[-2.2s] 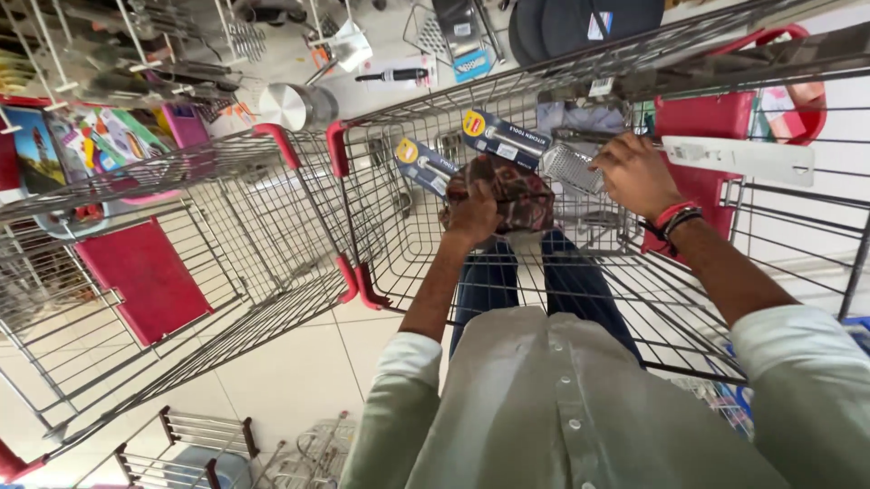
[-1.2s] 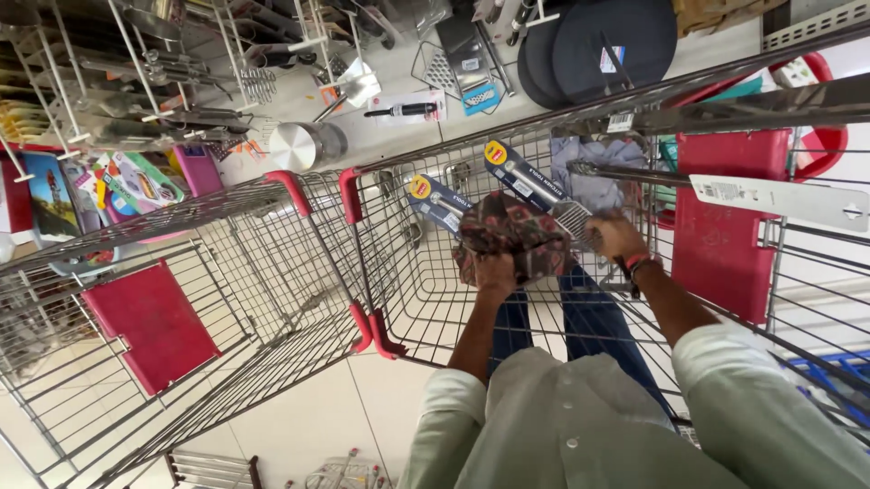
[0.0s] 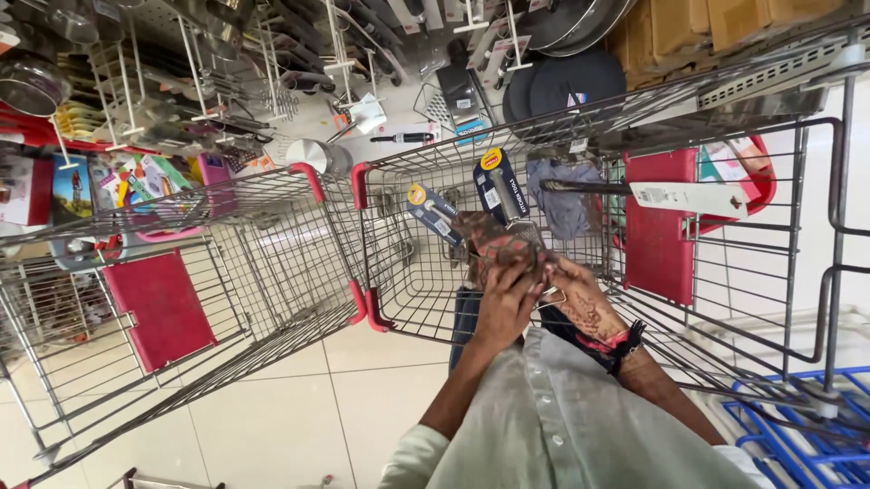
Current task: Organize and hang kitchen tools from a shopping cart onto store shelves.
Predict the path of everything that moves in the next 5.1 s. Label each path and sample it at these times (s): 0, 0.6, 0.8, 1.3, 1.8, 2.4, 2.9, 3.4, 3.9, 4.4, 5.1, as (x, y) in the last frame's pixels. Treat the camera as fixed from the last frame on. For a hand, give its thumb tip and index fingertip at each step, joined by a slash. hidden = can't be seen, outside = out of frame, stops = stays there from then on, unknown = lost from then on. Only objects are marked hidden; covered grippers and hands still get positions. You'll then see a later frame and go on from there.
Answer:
metal grater on navy and yellow card: (508, 212) (515, 223) (518, 223) (520, 226) (525, 222) (530, 245) (509, 264) (515, 261) (539, 271) (536, 244) (559, 193)
brown and red patterned cloth: (500, 247) (498, 250) (506, 257) (512, 264) (493, 275) (517, 223) (489, 203) (526, 236) (470, 218) (487, 184) (505, 223)
left hand: (537, 288)/(537, 270) (500, 244)/(514, 236) (526, 270)/(513, 259) (529, 279)/(532, 271) (491, 268)/(503, 274) (510, 203)/(499, 183) (436, 198)/(470, 185) (440, 209)/(474, 197) (474, 198)/(462, 182) (473, 182)/(463, 166) (511, 235)/(500, 227)
right hand: (548, 274)/(536, 258) (550, 287)/(539, 268) (544, 288)/(544, 277) (549, 285)/(551, 270) (558, 276)/(555, 260) (560, 307)/(556, 271) (568, 319)/(553, 298) (577, 307)/(564, 291) (614, 313)/(599, 279) (533, 246)/(543, 225) (576, 191)/(566, 181)

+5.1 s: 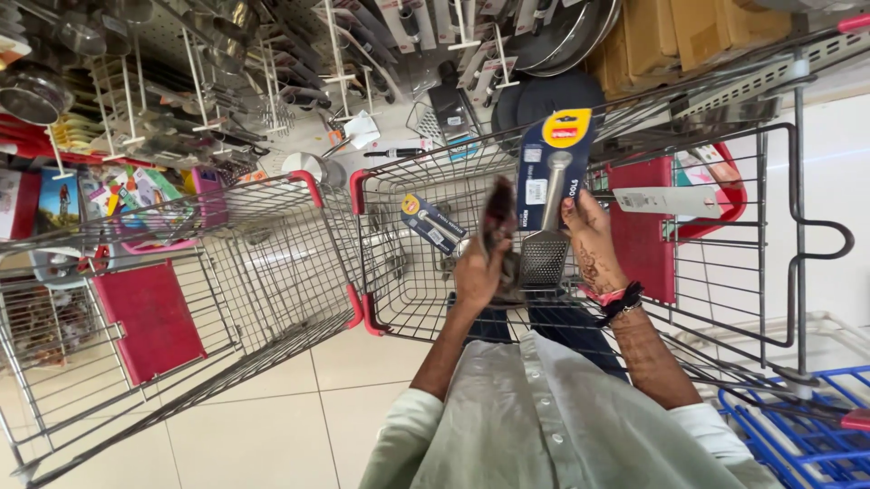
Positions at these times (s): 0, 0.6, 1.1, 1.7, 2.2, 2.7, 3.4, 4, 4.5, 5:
metal grater on navy and yellow card: (551, 201) (537, 194) (534, 193) (520, 230) (537, 199) (527, 220) (530, 219) (522, 222) (532, 220) (542, 204)
brown and red patterned cloth: (499, 231) (520, 247) (519, 184) (524, 177) (514, 230) (505, 187) (507, 171) (490, 224) (509, 204) (494, 239)
left hand: (505, 242)/(494, 235) (535, 268)/(534, 241) (529, 203)/(505, 198) (524, 202)/(509, 178) (505, 251)/(499, 222) (496, 199)/(516, 213) (513, 184)/(519, 194) (502, 204)/(514, 218) (520, 224)/(518, 227) (495, 243)/(494, 236)
right hand: (566, 199)/(556, 190) (543, 226)/(549, 187) (537, 218)/(527, 206) (524, 220)/(523, 199) (550, 207)/(544, 184) (531, 221)/(547, 186) (524, 221)/(522, 200) (519, 220)/(521, 194) (540, 211)/(533, 206) (557, 192)/(546, 185)

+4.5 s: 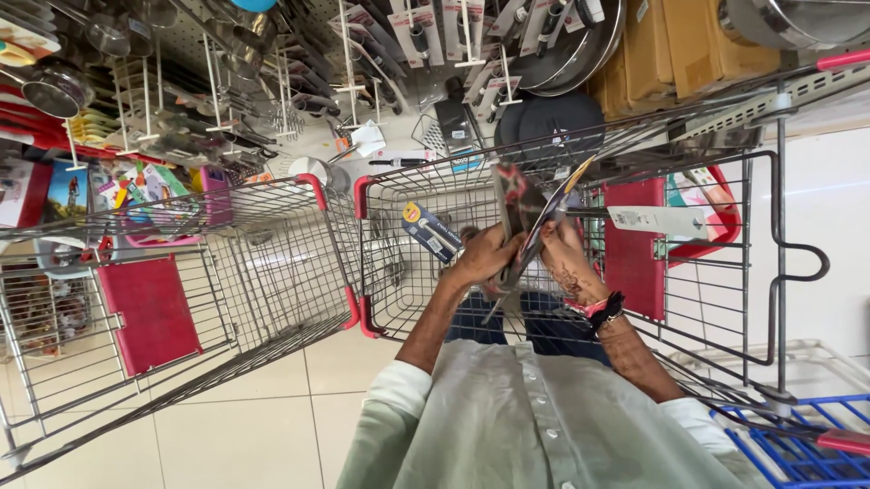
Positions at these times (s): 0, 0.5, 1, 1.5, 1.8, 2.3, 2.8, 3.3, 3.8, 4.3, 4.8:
metal grater on navy and yellow card: (536, 234) (545, 218) (532, 230) (536, 226) (542, 223) (554, 196) (545, 91) outside outside outside outside
brown and red patterned cloth: (514, 217) (497, 251) (534, 208) (551, 235) (513, 261) (466, 247) (481, 242) stops
left hand: (523, 237)/(521, 240) (498, 255)/(498, 248) (540, 230)/(542, 189) (543, 256)/(555, 224) (516, 271)/(538, 253) (502, 251)/(503, 197) (518, 89)/(518, 79) outside outside outside outside
right hand: (543, 225)/(537, 220) (561, 207)/(551, 200) (548, 227)/(539, 214) (593, 211)/(556, 201) (584, 204)/(556, 202) (576, 174)/(557, 175) (562, 89)/(549, 91) outside outside outside outside

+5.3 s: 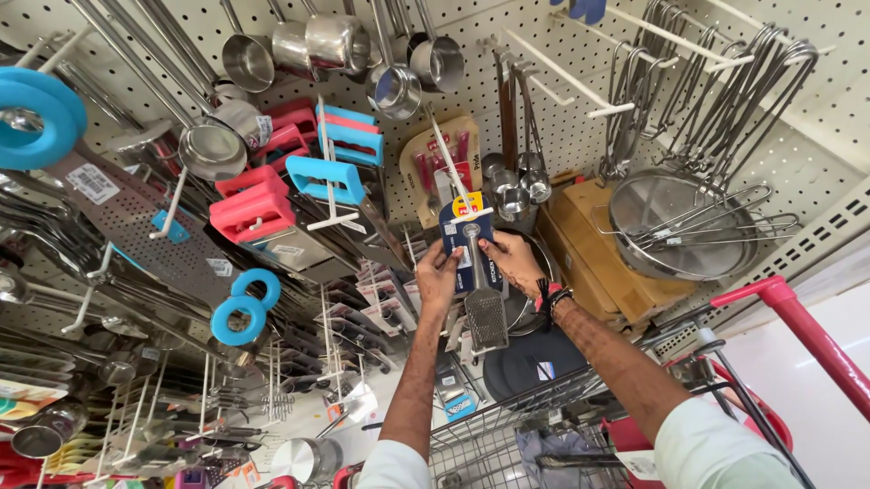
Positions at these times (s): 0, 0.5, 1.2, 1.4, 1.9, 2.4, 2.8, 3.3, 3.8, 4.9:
metal grater on navy and yellow card: (477, 269) (480, 266) (472, 254) (469, 250) (470, 246) hidden hidden hidden hidden hidden
left hand: (459, 251)/(451, 238) (463, 256)/(457, 244) (458, 239)/(446, 230) (455, 235)/(449, 227) (476, 337)/(459, 315) outside outside outside outside outside
right hand: (480, 242)/(475, 238) (488, 248)/(483, 243) (482, 232)/(480, 231) (488, 233)/(486, 226) (531, 355)/(531, 335) outside outside outside outside outside

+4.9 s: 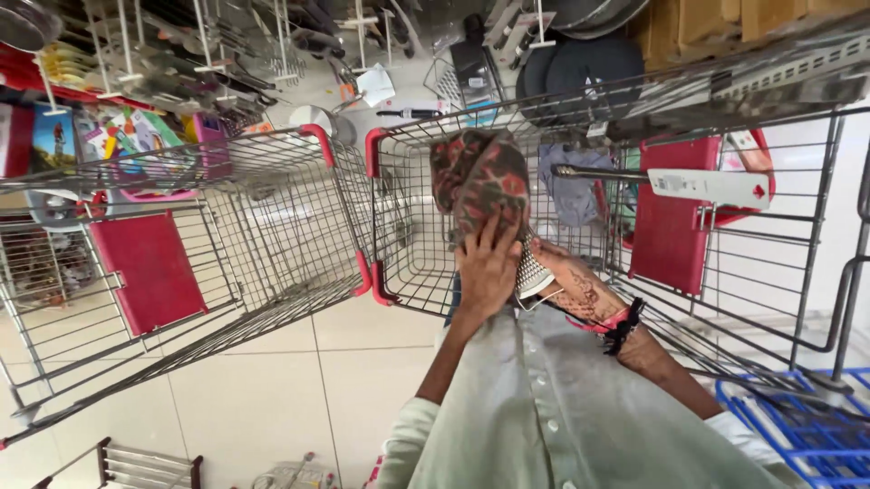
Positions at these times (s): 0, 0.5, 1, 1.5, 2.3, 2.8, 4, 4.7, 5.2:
metal grater on navy and yellow card: (523, 258) (544, 284) (529, 254) (513, 224) (488, 238) (504, 251) (526, 266) (535, 265) (528, 214)
brown and red patterned cloth: (481, 187) (555, 304) hidden hidden (559, 381) (451, 300) (435, 207) (433, 166) (589, 252)
left hand: (516, 247)/(517, 219) (513, 257)/(516, 234) (519, 282)/(535, 259) (534, 293)/(542, 269) (496, 237)/(525, 235) (438, 225)/(436, 211) (453, 183)/(426, 171) (459, 155)/(427, 135) (482, 203)/(494, 185)
right hand: (536, 252)/(522, 242) (545, 240)/(523, 228) (546, 241)/(519, 236) (547, 241)/(524, 242) (528, 259)/(522, 274) (544, 255)/(556, 250) (536, 246)/(534, 222) (554, 242)/(545, 221) (539, 220)/(537, 206)

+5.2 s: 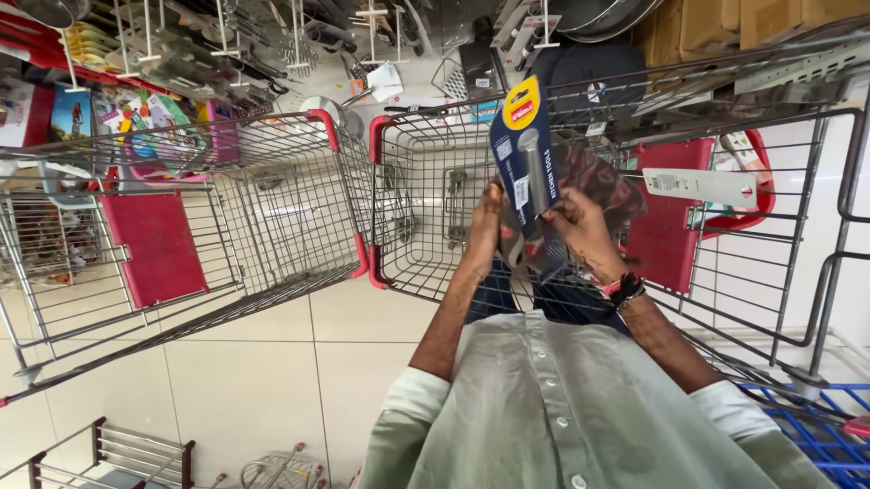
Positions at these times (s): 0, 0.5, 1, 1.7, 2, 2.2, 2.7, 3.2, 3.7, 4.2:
metal grater on navy and yellow card: (533, 197) (538, 193) (555, 205) (545, 188) (536, 194) (537, 192) (549, 171) (555, 145) (598, 154) (609, 160)
brown and red patterned cloth: (578, 197) (485, 180) (521, 182) (501, 218) (477, 149) (498, 181) (506, 184) (522, 193) (510, 209) (531, 246)
left hand: (491, 193)/(504, 179) (461, 187)/(470, 168) (521, 176)/(506, 138) (479, 203)/(463, 176) (520, 183)/(506, 142) (537, 227)/(549, 187) (527, 224)/(529, 182) (550, 251)/(561, 211) (500, 211)/(495, 181) (538, 257)/(533, 228)
right hand: (546, 216)/(545, 202) (556, 216)/(551, 209) (551, 228)/(536, 232) (563, 196)/(566, 191) (551, 208)/(553, 199) (562, 211)/(561, 197) (569, 195)/(572, 181) (572, 184)/(575, 167) (586, 183)/(589, 174) (596, 172)/(591, 170)

